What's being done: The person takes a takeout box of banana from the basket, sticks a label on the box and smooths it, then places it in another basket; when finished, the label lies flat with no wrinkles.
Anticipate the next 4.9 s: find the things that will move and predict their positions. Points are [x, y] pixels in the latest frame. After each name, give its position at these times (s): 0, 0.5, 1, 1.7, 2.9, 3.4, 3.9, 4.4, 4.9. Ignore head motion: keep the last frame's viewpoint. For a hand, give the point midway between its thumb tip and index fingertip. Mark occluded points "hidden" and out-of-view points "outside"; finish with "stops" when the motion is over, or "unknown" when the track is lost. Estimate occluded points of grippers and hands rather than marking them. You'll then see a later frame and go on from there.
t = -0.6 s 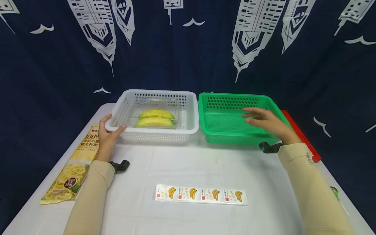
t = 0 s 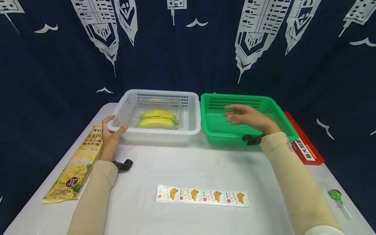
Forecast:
clear plastic takeout box of bananas: [158, 115] [158, 115] [158, 115] [158, 115] [157, 115] [156, 113] [156, 110] [158, 106] [165, 105]
right hand: [230, 113] [213, 110] [199, 104] [187, 102] [175, 104] [170, 102] [175, 99] [182, 96] [193, 97]

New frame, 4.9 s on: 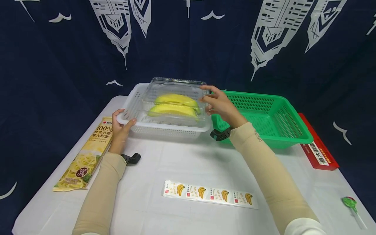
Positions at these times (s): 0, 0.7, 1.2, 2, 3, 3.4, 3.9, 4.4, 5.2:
clear plastic takeout box of bananas: [176, 101] [190, 113] [197, 126] [205, 150] [212, 162] [213, 158] stops
left hand: [134, 114] [134, 114] [134, 114] [134, 113] [134, 113] [134, 113] [132, 111] [132, 105] [169, 138]
right hand: [205, 93] [222, 106] [231, 119] [239, 144] [245, 157] [244, 153] [248, 149] [251, 150] [237, 161]

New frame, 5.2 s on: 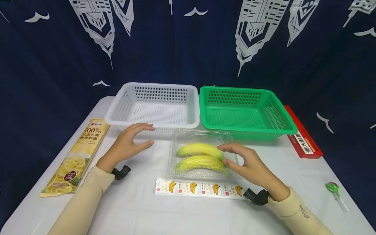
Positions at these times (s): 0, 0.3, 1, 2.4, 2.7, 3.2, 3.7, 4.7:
banana label sticker: [166, 187] [166, 187] [166, 187] [166, 187] [170, 192] [172, 190] [175, 186] [182, 178]
left hand: [158, 136] [163, 154] [164, 182] [160, 199] [166, 198] [164, 198] [158, 197] [168, 153]
right hand: [224, 155] [218, 164] [197, 190] [171, 198] [172, 199] [174, 196] [183, 190] [195, 177]

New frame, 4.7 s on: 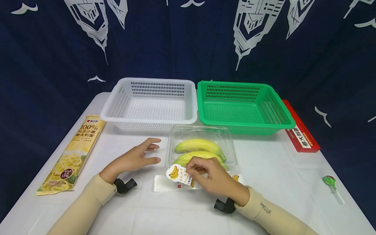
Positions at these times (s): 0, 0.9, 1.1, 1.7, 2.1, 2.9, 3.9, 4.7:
banana label sticker: [179, 175] [194, 150] [197, 143] [204, 140] [203, 141] stops
left hand: [165, 150] [179, 136] stops
right hand: [193, 174] [200, 149] [203, 142] [211, 135] [211, 137] [210, 139] [211, 140] [295, 109]

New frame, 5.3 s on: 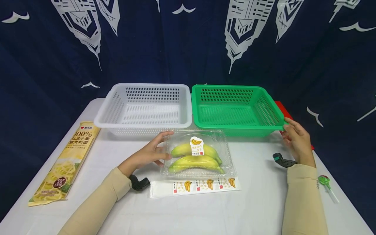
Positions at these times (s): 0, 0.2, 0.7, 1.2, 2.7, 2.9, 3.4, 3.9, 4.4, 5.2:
clear plastic takeout box of bananas: [196, 153] [196, 153] [198, 160] [207, 152] [235, 95] [233, 94] [229, 100] [225, 106] [227, 110] [230, 111]
banana label sticker: [197, 146] [197, 146] [199, 151] [205, 142] [233, 87] [233, 86] [231, 92] [229, 99] [231, 104] [232, 103]
left hand: [176, 145] [176, 146] [176, 148] [178, 141] [210, 85] [211, 84] [213, 88] [215, 92] [217, 95] [222, 100]

